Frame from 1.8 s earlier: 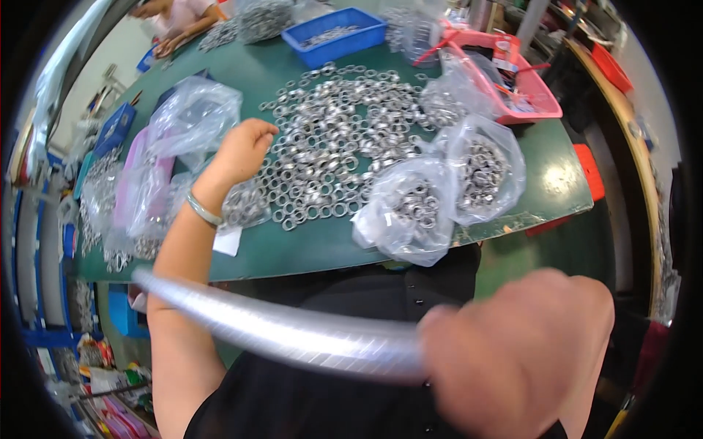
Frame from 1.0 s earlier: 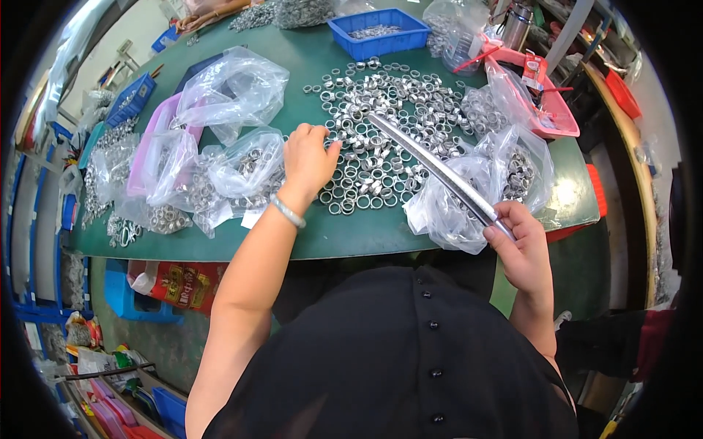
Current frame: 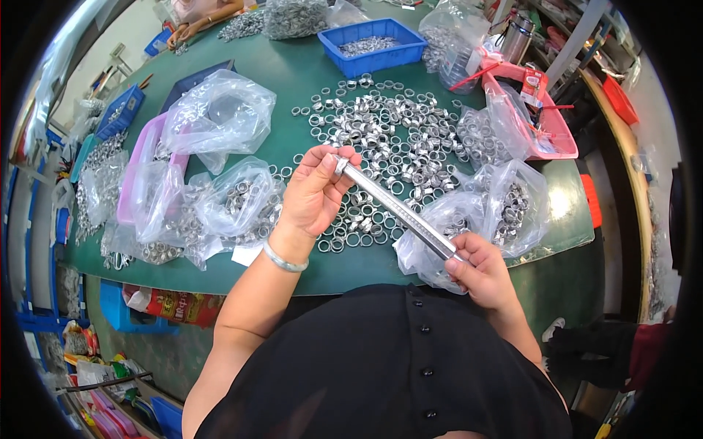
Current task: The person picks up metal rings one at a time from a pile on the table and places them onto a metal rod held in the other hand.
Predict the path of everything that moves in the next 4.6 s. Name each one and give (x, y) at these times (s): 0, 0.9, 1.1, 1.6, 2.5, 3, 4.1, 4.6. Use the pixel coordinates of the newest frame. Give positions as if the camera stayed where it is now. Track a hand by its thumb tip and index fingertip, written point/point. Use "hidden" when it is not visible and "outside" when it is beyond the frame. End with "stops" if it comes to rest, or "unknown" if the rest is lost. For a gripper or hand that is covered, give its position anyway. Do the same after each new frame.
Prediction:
tapered metal ring-sizing rod: (402, 212) (396, 191) (395, 192) (396, 183) (444, 173) (441, 176) hidden hidden
silver metal ring: (342, 166) (403, 196) (408, 202) (404, 191) hidden hidden hidden hidden
left hand: (325, 158)/(335, 150) (397, 204)/(401, 157) (402, 211)/(405, 159) (399, 193)/(394, 141) (346, 167)/(340, 169) (338, 187)/(342, 178) (357, 182)/(364, 170) (349, 229)/(356, 222)
right hand: (449, 263)/(446, 253) (446, 251)/(442, 238) (446, 252)/(443, 237) (447, 248)/(441, 234) (480, 236)/(475, 224) (478, 237)/(473, 225) unknown

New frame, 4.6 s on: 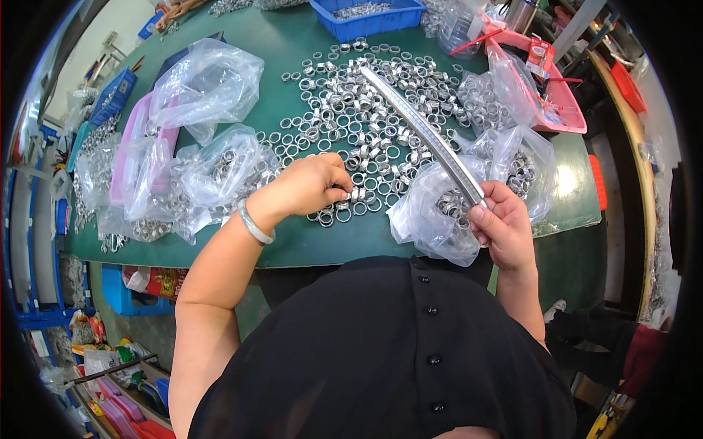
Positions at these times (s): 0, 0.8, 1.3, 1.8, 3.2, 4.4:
left hand: (341, 196)/(348, 189) (365, 220)/(371, 209) (323, 117)/(341, 97) (349, 176)/(376, 160) (286, 146)/(284, 147) (277, 151)/(276, 150)

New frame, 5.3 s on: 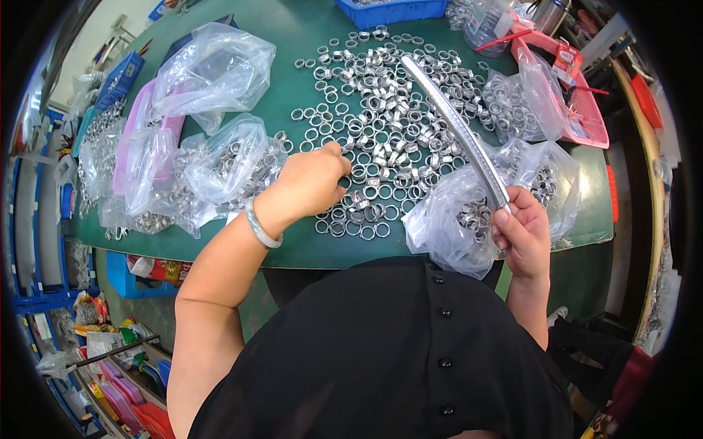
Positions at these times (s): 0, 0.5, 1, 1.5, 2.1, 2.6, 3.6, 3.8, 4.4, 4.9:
tapered metal ring-sizing rod: (467, 135) (430, 172) (436, 172) (418, 163) (427, 161) (513, 171) (567, 192) (565, 186) (565, 175) (562, 165)
silver metal ring: hidden (344, 109) (347, 103) (429, 172) (447, 179) (448, 70) hidden hidden hidden hidden
left hand: (337, 188)/(344, 170) (348, 124)/(345, 97) (340, 110)/(351, 89) (425, 192)/(431, 132) (441, 197)/(448, 126) (450, 52)/(461, 63) (545, 72)/(545, 70) (483, 76)/(483, 69) (431, 128)/(438, 119) (406, 121)/(408, 117)
right hand: (500, 209)/(497, 197) (484, 237)/(482, 218) (491, 240)/(487, 223) (470, 237)/(467, 220) (481, 242)/(478, 221) (532, 255)/(530, 235) (563, 265)/(562, 251) (563, 262)/(562, 248) (565, 253)/(564, 238) (565, 243)/(563, 228)

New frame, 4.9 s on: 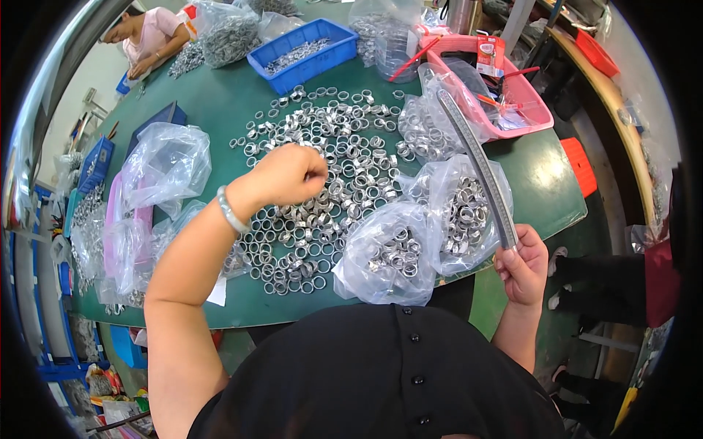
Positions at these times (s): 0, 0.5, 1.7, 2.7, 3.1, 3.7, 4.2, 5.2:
tapered metal ring-sizing rod: (487, 170) (482, 173) (474, 173) (416, 199) (395, 213) (365, 204) (358, 209) (418, 188)
silver metal ring: hidden hidden hidden (316, 141) (323, 155) (369, 212) (363, 220) hidden
left hand: (319, 180)/(322, 175) (373, 117)/(376, 100) (299, 170)/(305, 163) (302, 139)/(319, 130) (312, 157)/(324, 150) (363, 227)/(374, 172) (354, 225)/(362, 171) (346, 124)/(350, 126)
right hand: (507, 250)/(505, 234) (504, 252)/(503, 236) (500, 249)/(498, 234) (458, 262)/(459, 247) (443, 271)/(443, 258) (416, 271)/(410, 257) (413, 276)/(408, 260) (453, 257)/(448, 247)

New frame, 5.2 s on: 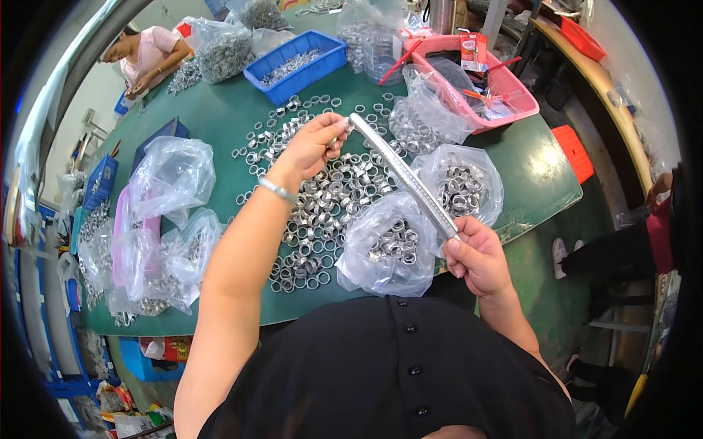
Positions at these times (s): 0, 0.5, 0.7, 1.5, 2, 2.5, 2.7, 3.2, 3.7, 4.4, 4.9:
tapered metal ring-sizing rod: (412, 179) (396, 190) (394, 195) (375, 202) (373, 206) (394, 190) (413, 174) (412, 177) (405, 186) (380, 197) (373, 202)
silver metal ring: hidden hidden hidden hidden hidden (266, 156) (295, 156) hidden hidden hidden hidden
silver metal ring: (347, 125) (330, 135) (333, 143) (381, 210) (381, 218) (273, 133) (300, 150) hidden hidden hidden hidden
silver metal ring: hidden hidden hidden hidden hidden hidden hidden hidden (336, 131) (373, 194) (379, 212)
left hand: (341, 126)/(344, 127) (323, 134)/(327, 128) (331, 153)/(326, 114) (373, 226)/(374, 148) (375, 235)/(377, 154) (270, 133)/(280, 113) (303, 133)/(309, 134) (338, 155)/(331, 150) (327, 130)/(330, 132) (365, 202)/(380, 178) (373, 226)/(386, 196)
right hand: (451, 241)/(445, 232) (440, 246)/(438, 239) (440, 250)/(437, 241) (428, 258)/(424, 244) (426, 261)/(422, 244) (442, 253)/(438, 237) (453, 246)/(449, 229) (453, 243)/(450, 228) (447, 244)/(445, 232) (431, 252)/(425, 240) (427, 258)/(422, 244)

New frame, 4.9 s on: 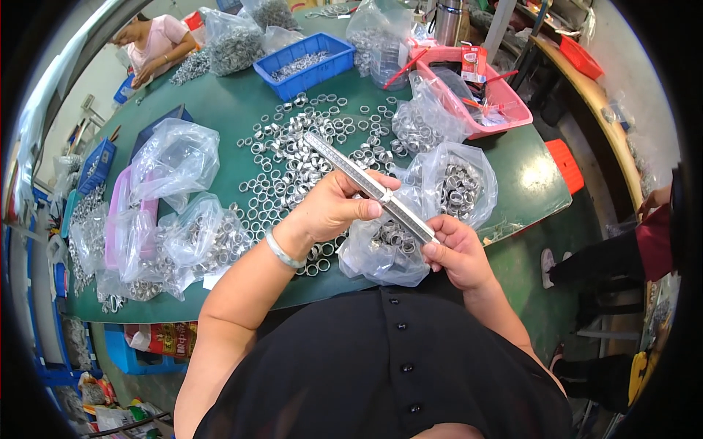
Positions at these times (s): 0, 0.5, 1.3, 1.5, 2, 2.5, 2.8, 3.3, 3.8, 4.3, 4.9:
tapered metal ring-sizing rod: (378, 191) (370, 181) (416, 165) (418, 170) (392, 194) (369, 184) (368, 189) (369, 184) (407, 170) (412, 173) (385, 191)
silver metal ring: hidden hidden hidden hidden (329, 142) (376, 191) (377, 196) hidden hidden hidden hidden
left hand: (380, 209)/(392, 184) (372, 187)/(385, 167) (338, 171)/(338, 170) (337, 184)/(337, 177) (319, 139)/(332, 134) (370, 200)/(387, 178) (370, 205)/(385, 185) (291, 135)/(307, 131) (342, 165)/(343, 163) (342, 166)/(346, 165) (348, 167)/(359, 155)
right hand: (427, 245)/(422, 233) (427, 239)/(420, 227) (456, 229)/(450, 219) (456, 231)/(451, 220) (440, 243)/(437, 235) (422, 242)/(416, 229) (422, 245)/(416, 231) (430, 242)/(424, 230) (449, 232)/(443, 220) (451, 233)/(446, 222) (432, 242)/(427, 232)

